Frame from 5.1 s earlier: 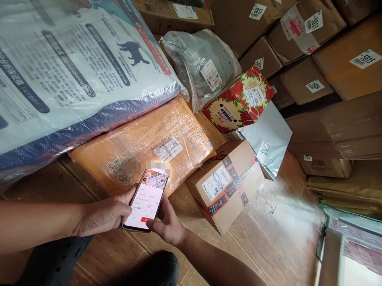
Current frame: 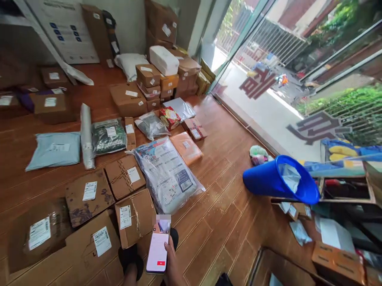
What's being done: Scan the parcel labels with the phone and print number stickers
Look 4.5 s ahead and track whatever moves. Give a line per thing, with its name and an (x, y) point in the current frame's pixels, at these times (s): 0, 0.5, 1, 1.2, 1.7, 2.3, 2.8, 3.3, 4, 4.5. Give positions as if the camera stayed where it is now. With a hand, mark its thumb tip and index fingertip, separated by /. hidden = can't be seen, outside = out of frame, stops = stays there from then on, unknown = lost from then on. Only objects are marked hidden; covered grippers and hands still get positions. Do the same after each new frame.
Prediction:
black smartphone: (159, 247) (165, 212) (169, 205) stops
right hand: (166, 242)/(163, 234) (172, 211)/(168, 208) (175, 205)/(170, 201) (176, 205)/(171, 201) (175, 205)/(171, 201) (167, 211)/(171, 202) (166, 212)/(171, 203) (166, 212)/(172, 202) (169, 214)/(171, 203) (169, 214)/(172, 203)

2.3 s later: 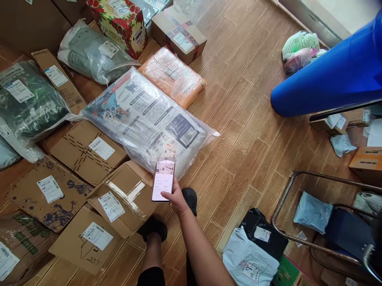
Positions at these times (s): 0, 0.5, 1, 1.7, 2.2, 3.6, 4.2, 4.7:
black smartphone: (163, 181) (164, 180) (165, 180) (164, 183) (163, 184) (163, 184) (143, 202) (146, 199)
right hand: (161, 193)/(166, 173) (157, 196)/(167, 174) (158, 195)/(167, 172) (161, 200)/(166, 176) (162, 200)/(166, 175) (161, 202)/(166, 174) (144, 224)/(145, 190) (146, 221)/(147, 187)

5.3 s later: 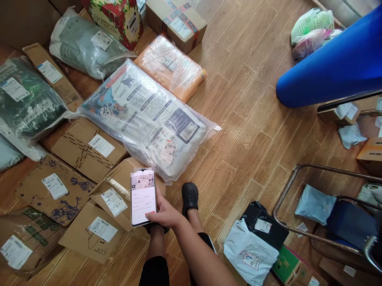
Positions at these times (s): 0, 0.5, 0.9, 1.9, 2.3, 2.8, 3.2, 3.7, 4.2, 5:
black smartphone: (143, 197) (145, 194) (133, 200) (87, 210) (85, 189) (84, 165) (82, 167) (64, 176) (86, 180) (71, 193)
left hand: (163, 207)/(162, 204) (161, 207)/(162, 205) (153, 211)/(155, 209) (137, 227)/(136, 216) (141, 224)/(139, 215) (143, 222)/(141, 216) (146, 222)/(141, 216) (142, 221)/(139, 216) (139, 223)/(137, 217) (142, 221)/(143, 215)
right hand: (144, 219)/(145, 184) (143, 218)/(149, 181) (129, 226)/(139, 185) (83, 201)/(90, 199) unknown

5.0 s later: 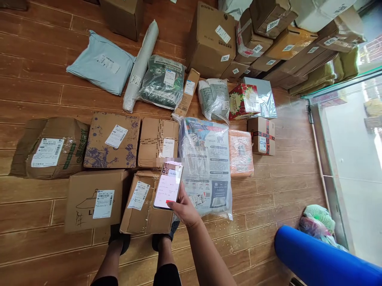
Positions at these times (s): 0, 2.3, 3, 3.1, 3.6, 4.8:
black smartphone: (168, 186) (96, 153) (96, 169) (98, 175) (90, 190) (32, 217)
left hand: (127, 225)/(129, 219) (119, 226)/(120, 218) (120, 227)/(121, 227) (120, 229)/(121, 227) (114, 233)/(121, 236) unknown
right hand: (167, 203)/(171, 176) (106, 146)/(101, 144) (88, 188)/(105, 159) (89, 194)/(108, 164) (79, 212)/(103, 176) (38, 206)/(42, 196)

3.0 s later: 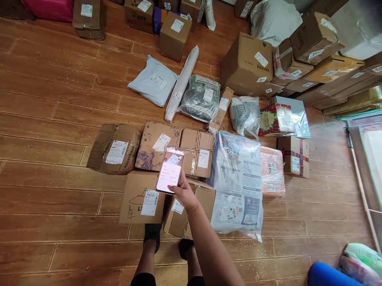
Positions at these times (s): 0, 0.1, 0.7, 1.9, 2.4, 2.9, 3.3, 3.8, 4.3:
black smartphone: (170, 172) (173, 177) (170, 190) (125, 204) (96, 171) (94, 166) (95, 166) (86, 168) (91, 183)
left hand: (158, 227)/(157, 227) (158, 228)/(157, 227) (154, 231)/(159, 235) unknown
right hand: (169, 188)/(173, 164) (171, 193)/(176, 169) (169, 207)/(174, 179) (132, 196)/(127, 188) (107, 165)/(103, 163) (104, 159)/(102, 158) (105, 160)/(100, 160) (76, 183)/(96, 161) (80, 201)/(100, 174)

